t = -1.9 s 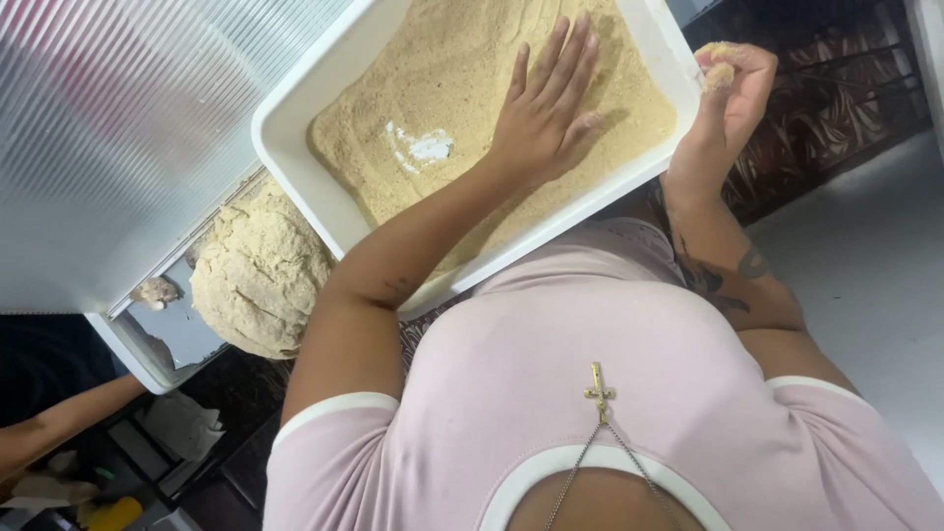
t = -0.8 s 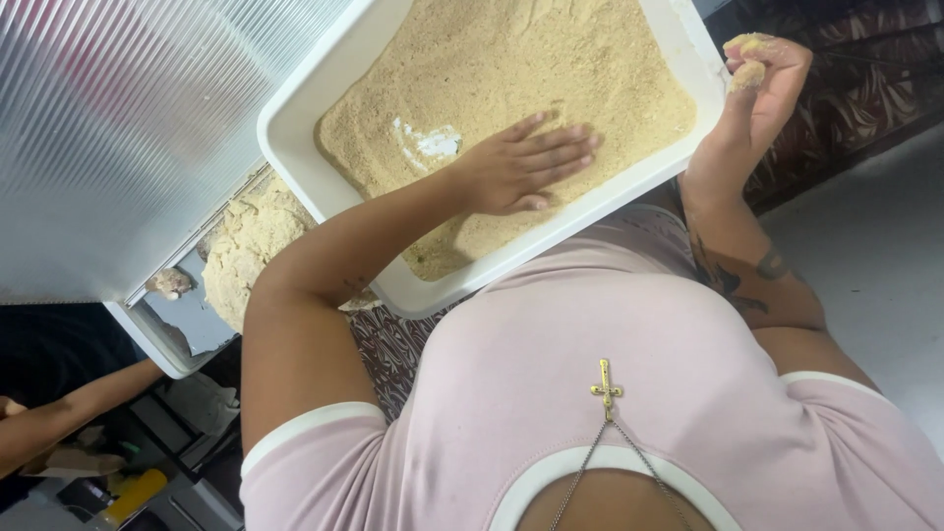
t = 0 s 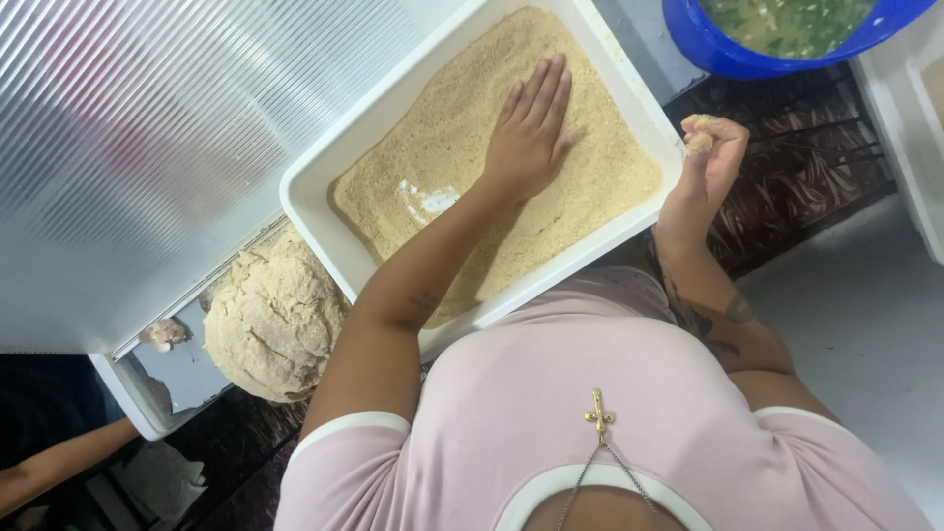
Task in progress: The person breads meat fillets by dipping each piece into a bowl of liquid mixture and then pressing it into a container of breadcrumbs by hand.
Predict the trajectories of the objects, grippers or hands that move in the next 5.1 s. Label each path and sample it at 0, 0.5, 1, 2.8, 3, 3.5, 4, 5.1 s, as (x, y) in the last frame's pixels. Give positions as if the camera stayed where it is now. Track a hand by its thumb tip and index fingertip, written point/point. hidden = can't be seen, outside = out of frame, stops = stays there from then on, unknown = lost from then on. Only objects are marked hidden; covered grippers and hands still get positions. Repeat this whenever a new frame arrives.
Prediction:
long breaded meat fillet: hidden hidden (562, 87) (574, 17) (551, 97) (557, 128) hidden hidden
left hand: (582, 125)/(568, 58) (504, 118)/(493, 43) (295, 372)/(294, 264) (474, 117)/(444, 85) (473, 124)/(443, 92) (500, 116)/(476, 81) (568, 115)/(517, 73) (585, 63)/(547, 8)
right hand: (706, 127)/(699, 121) (577, 146)/(581, 104) (562, 114)/(571, 88) outside (556, 180)/(559, 149) (652, 132)/(657, 117) (644, 146)/(651, 121) (640, 141)/(647, 117)

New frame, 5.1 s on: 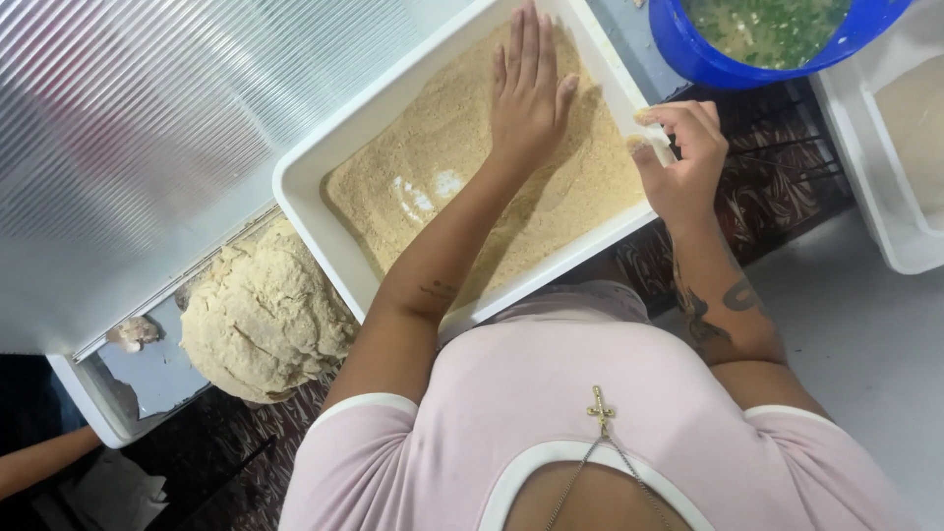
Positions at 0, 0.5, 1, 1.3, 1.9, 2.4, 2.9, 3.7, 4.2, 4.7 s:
long breaded meat fillet: hidden hidden hidden hidden hidden hidden hidden (547, 188) (539, 155) (529, 157)
left hand: (575, 74)/(540, 20) (553, 207)/(583, 160) (598, 154)/(579, 87) (600, 161)/(592, 103) (823, 185)/outside (701, 332)/(899, 217) (678, 158)/(716, 118) (417, 316)/(394, 274) (470, 319)/(445, 279) (540, 165)/(511, 152)
right hand: (630, 143)/(635, 123) (634, 136)/(638, 122) (644, 133)/(645, 118) (642, 129)/(644, 119) (656, 108)/(665, 104) (649, 107)/(660, 99) (620, 126)/(629, 117) (569, 171)/(564, 168) (564, 142)/(541, 142) (536, 153)/(528, 126)

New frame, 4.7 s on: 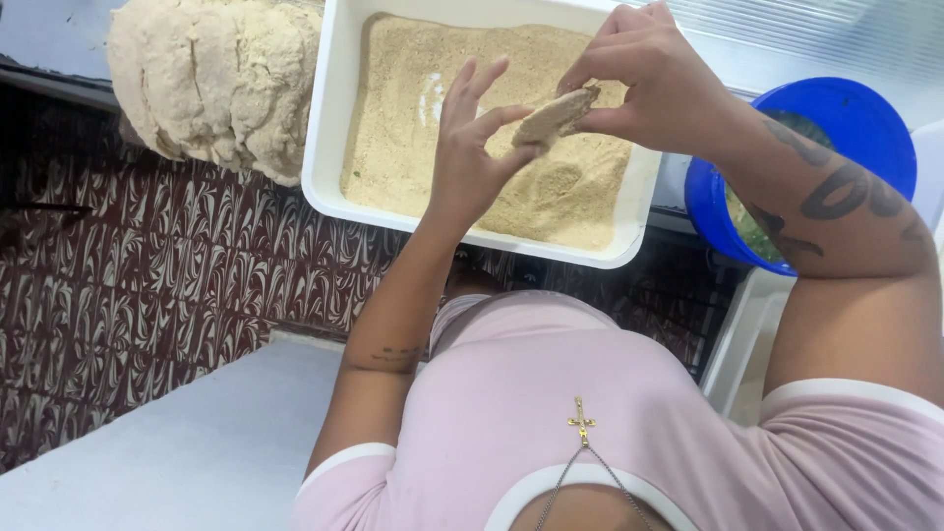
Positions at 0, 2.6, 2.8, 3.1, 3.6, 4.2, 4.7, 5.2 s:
long breaded meat fillet: (555, 117) outside stops
left hand: (548, 146)/(537, 117) (447, 148)/(447, 150) (469, 143)/(455, 159) (507, 117)/(485, 85) (579, 140)/(584, 95) (593, 111)/(618, 70) (523, 160)/(549, 113) (512, 154)/(525, 111)

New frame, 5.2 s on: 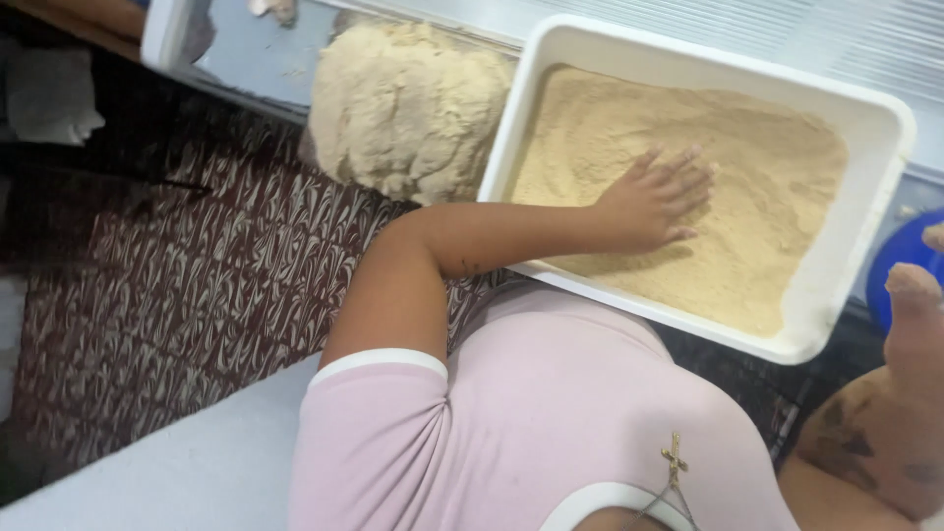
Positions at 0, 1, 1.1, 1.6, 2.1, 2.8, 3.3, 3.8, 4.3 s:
small floured meat fillet: hidden (395, 108) (390, 107) (595, 58) outside outside outside (910, 300) outside
left hand: (699, 235)/(713, 190) (388, 310)/(401, 271) (387, 311)/(400, 272) (466, 278)/(474, 239) (685, 284)/(683, 244) (744, 330)/(728, 285) (721, 342)/(709, 299) (701, 346)/(685, 304) (741, 290)/(744, 247)
right hand: (883, 253)/(872, 242) (401, 94)/(400, 79) (388, 94)/(392, 82) (634, 44)/(628, 28) outside outside outside (936, 254)/outside outside

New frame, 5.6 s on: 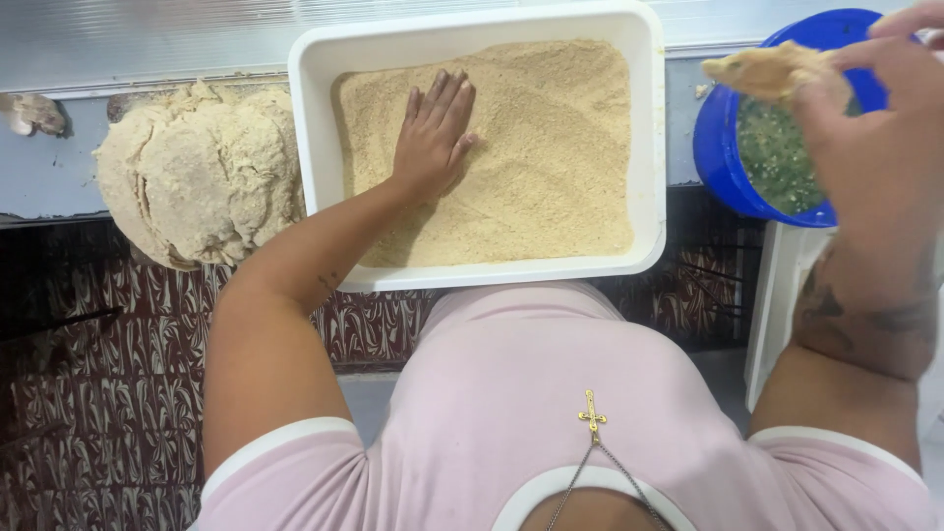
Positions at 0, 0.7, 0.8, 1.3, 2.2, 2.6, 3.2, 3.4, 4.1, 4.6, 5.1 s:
small floured meat fillet: (770, 74) (544, 172) (544, 172) hidden hidden hidden hidden hidden (558, 164) (554, 178) (601, 131)
left hand: (476, 129)/(468, 82) (469, 117)/(455, 84) (501, 124)/(487, 86) (580, 186)/(583, 130) (577, 200)/(590, 150) (578, 207)/(592, 155) (507, 50)/(507, 8) (473, 88)/(500, 41) (454, 85)/(511, 54) (447, 82)/(502, 61) (521, 161)/(537, 140)
right hand: (789, 94)/(792, 78) (647, 169)/(656, 156) (648, 174)/(658, 168) (654, 169)/(662, 164) (654, 172)/(668, 161) (655, 164)/(668, 157) (573, 177)/(582, 122) (576, 168)/(581, 148) (569, 174)/(572, 171) (572, 169)/(572, 160) (640, 128)/(637, 116)

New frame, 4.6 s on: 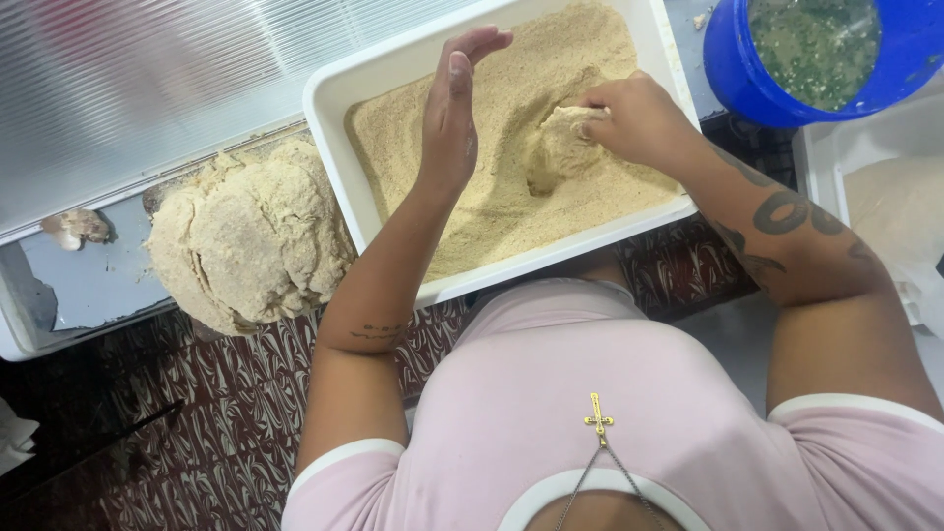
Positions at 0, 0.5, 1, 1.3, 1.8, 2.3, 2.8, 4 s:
small floured meat fillet: (569, 140) (605, 78) (627, 67) (628, 97) (579, 136) hidden hidden hidden
left hand: (456, 62)/(498, 33) (536, 129)/(545, 105) (581, 171)/(597, 135) (526, 125)/(503, 79) (471, 117)/(455, 88) (570, 117)/(558, 65) (617, 136)/(599, 78) (611, 126)/(599, 69)
right hand: (585, 127)/(581, 119) (644, 64)/(637, 53) (661, 57)/(659, 38) (654, 84)/(647, 64) (632, 157)/(642, 134) (676, 135)/(681, 128) (670, 139)/(677, 131) (665, 139)/(677, 122)

